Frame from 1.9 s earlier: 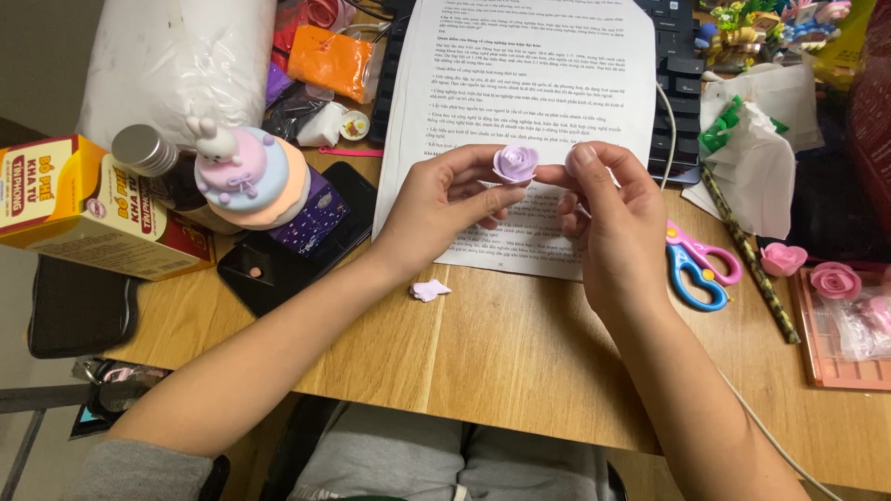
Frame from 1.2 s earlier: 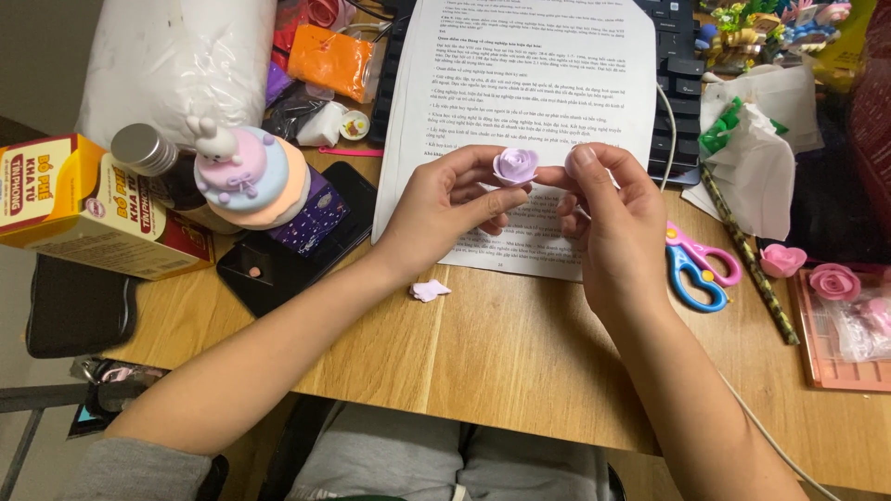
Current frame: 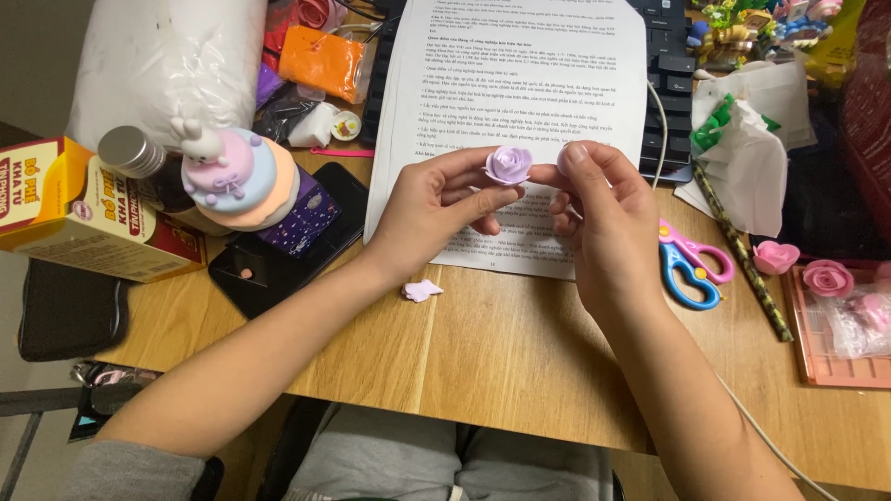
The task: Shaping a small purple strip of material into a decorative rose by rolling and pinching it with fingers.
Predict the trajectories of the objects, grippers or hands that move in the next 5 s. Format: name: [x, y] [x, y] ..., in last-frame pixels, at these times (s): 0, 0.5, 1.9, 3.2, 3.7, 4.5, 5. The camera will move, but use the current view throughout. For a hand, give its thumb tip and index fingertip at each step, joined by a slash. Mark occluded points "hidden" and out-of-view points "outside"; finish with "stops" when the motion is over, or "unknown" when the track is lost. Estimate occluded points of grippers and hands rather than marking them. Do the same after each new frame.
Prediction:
thin purple clay petal: [562, 161] [562, 163] [557, 167] [537, 180] [521, 185] [542, 170] [536, 178]
left hand: [516, 197]/[515, 153] [521, 203]/[516, 159] [512, 211]/[513, 152] [492, 154]/[504, 182] [502, 177]/[508, 192] [493, 164]/[509, 173] [493, 166]/[514, 169]
right hand: [570, 150]/[565, 154] [569, 150]/[565, 154] [564, 157]/[558, 160] [534, 177]/[539, 168] [511, 189]/[533, 170] [541, 167]/[542, 154] [544, 168]/[547, 166]

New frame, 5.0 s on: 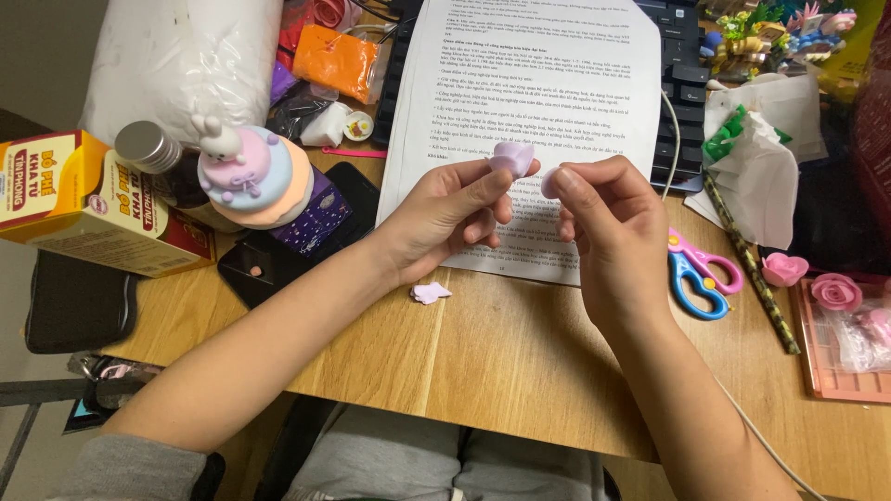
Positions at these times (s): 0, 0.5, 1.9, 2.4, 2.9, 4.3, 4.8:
purple clay rose: [512, 157] [522, 174] [520, 171] [524, 176] [524, 180] [525, 181] [509, 157]
thin purple clay petal: [553, 182] [571, 171] [567, 172] [577, 167] [575, 171] [576, 171] [548, 188]
left hand: [510, 169]/[530, 172] [522, 184]/[536, 190] [519, 181]/[533, 191] [521, 189]/[533, 196] [525, 193]/[539, 197] [526, 194]/[538, 196] [508, 166]/[526, 173]
right hand: [561, 172]/[563, 171] [579, 158]/[577, 146] [576, 163]/[577, 155] [566, 171]/[579, 148] [580, 159]/[586, 149] [579, 163]/[585, 156] [553, 180]/[557, 170]

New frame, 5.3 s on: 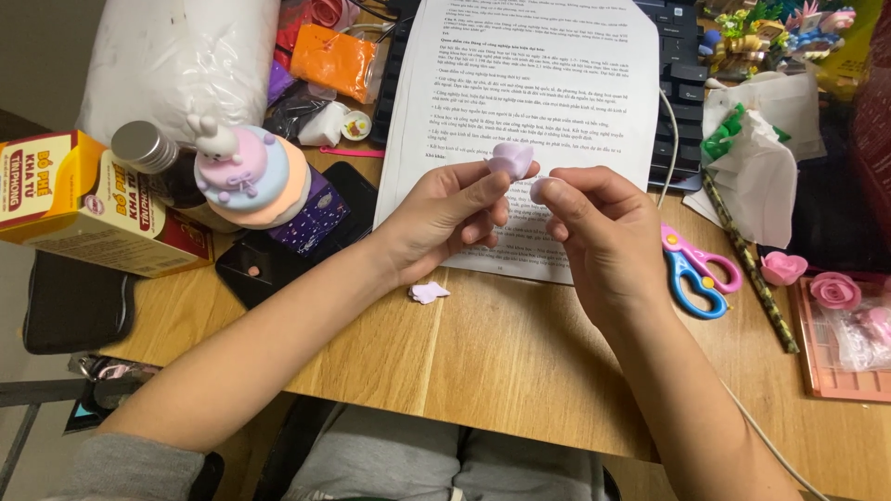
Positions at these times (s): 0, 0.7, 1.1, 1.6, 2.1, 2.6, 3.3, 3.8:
purple clay rose: [511, 159] [515, 166] [518, 169] [520, 172] [522, 174] [519, 180] [522, 200] [527, 206]
left hand: [509, 170]/[525, 177] [512, 180]/[523, 186] [515, 182]/[525, 183] [517, 185]/[530, 182] [519, 185]/[530, 197] [513, 191]/[523, 216] [506, 195]/[536, 238] [505, 185]/[535, 254]
right hand: [547, 181]/[552, 171] [531, 190]/[549, 169] [526, 192]/[550, 172] [520, 191]/[551, 174] [521, 192]/[557, 177] [521, 198]/[561, 166] [509, 233]/[484, 188] [506, 242]/[492, 212]

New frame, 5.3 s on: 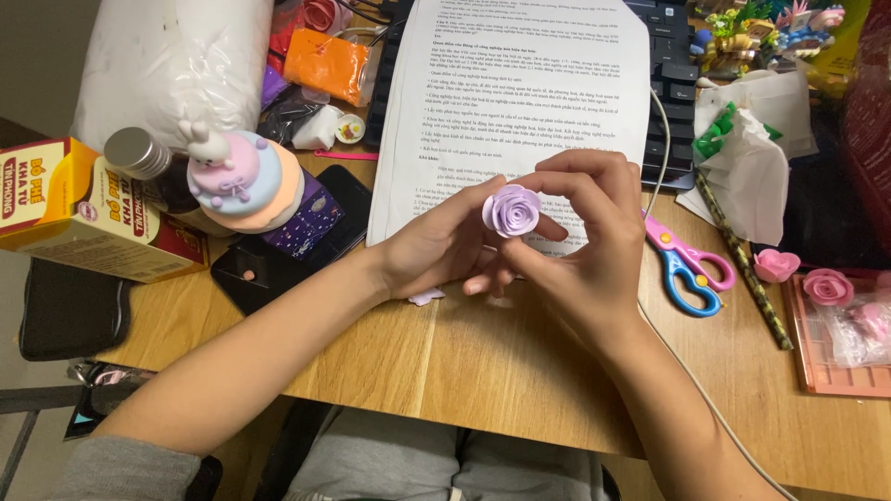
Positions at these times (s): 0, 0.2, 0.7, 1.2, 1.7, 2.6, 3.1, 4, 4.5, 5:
purple clay rose: [512, 210] [517, 203] [515, 198] [514, 197] [513, 199] [513, 189] [499, 175] [503, 181] [505, 181] [517, 206]
left hand: [502, 179]/[559, 215] [498, 174]/[557, 229] [499, 169]/[557, 230] [498, 166]/[553, 229] [493, 164]/[552, 230] [492, 172]/[533, 216] [494, 180]/[522, 184] [506, 187]/[516, 187] [508, 186]/[519, 187] [523, 212]/[524, 224]
right hand: [514, 227]/[521, 187] [522, 228]/[522, 184] [493, 219]/[517, 188] [502, 214]/[518, 190] [511, 213]/[521, 182] [510, 209]/[511, 157] [513, 212]/[517, 159] [520, 201]/[519, 168] [529, 197]/[520, 168] [531, 207]/[516, 195]

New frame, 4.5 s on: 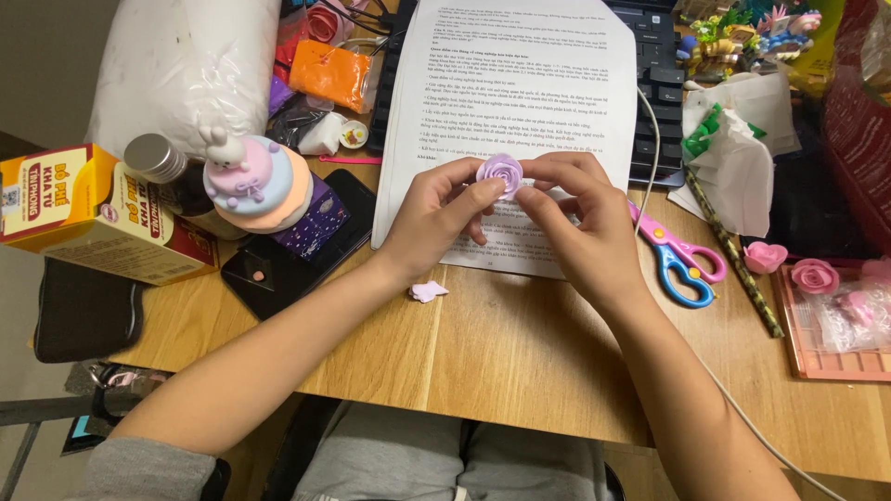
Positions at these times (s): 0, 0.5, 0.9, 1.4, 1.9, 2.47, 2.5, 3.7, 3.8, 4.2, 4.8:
purple clay rose: [500, 177] [512, 200] [517, 214] [495, 300] [492, 313] [492, 313] [492, 313] [492, 313] [492, 313] [492, 313] [498, 296]
pale lilac clay scrap: [427, 291] [427, 291] [427, 291] [427, 291] [427, 291] [427, 291] [427, 291] [477, 347] [481, 356] [478, 348] hidden
left hand: [502, 181]/[513, 183] [517, 205]/[518, 218] [507, 211]/[513, 226] [489, 174]/[496, 189] [484, 171]/[500, 191] [474, 194]/[468, 200] [472, 195]/[466, 201] [456, 390]/[458, 373] [461, 395]/[464, 373] [472, 410]/[479, 385] [472, 317]/[463, 286]
right hand: [522, 191]/[513, 164] [524, 200]/[510, 191] [526, 208]/[511, 200] [501, 295]/[484, 299] [505, 267]/[488, 287] [566, 163]/[574, 166] [562, 166]/[571, 167] [454, 412]/[493, 377] [463, 414]/[501, 388] [486, 394]/[504, 374] [492, 295]/[511, 281]

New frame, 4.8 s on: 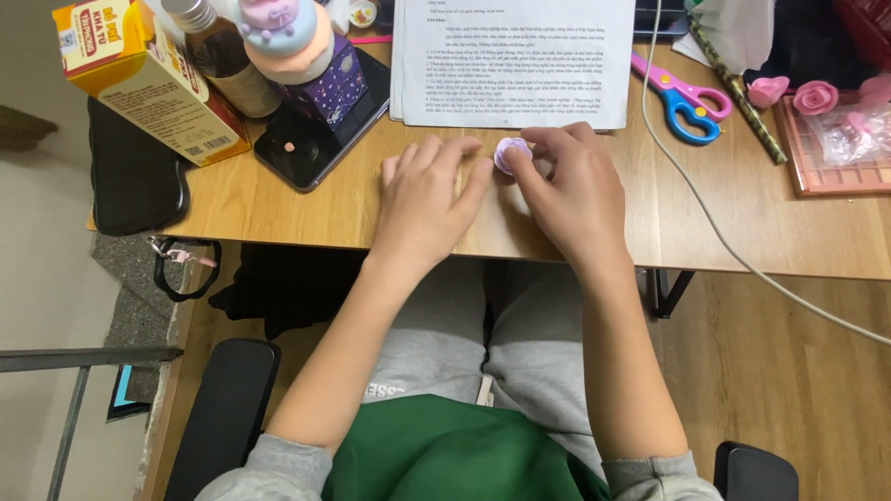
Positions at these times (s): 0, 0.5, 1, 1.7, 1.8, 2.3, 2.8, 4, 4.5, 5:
purple clay rose: [512, 154] [512, 165] [504, 170] [501, 172] [501, 174] [502, 176] [502, 178] [529, 160] [522, 172] [524, 170]
left hand: [490, 166]/[478, 149] [506, 171]/[498, 155] [503, 173]/[502, 172] [498, 168]/[500, 179] [499, 168]/[500, 181] [498, 171]/[497, 189] [500, 171]/[498, 189] [526, 158]/[520, 183] [501, 154]/[502, 153] [448, 137]/[476, 93]
right hand: [508, 147]/[524, 140] [501, 172]/[519, 149] [511, 160]/[504, 148] [509, 162]/[505, 146] [511, 161]/[506, 147] [517, 162]/[507, 155] [506, 168]/[504, 158] [531, 156]/[546, 125] [532, 154]/[542, 123] [581, 137]/[583, 114]

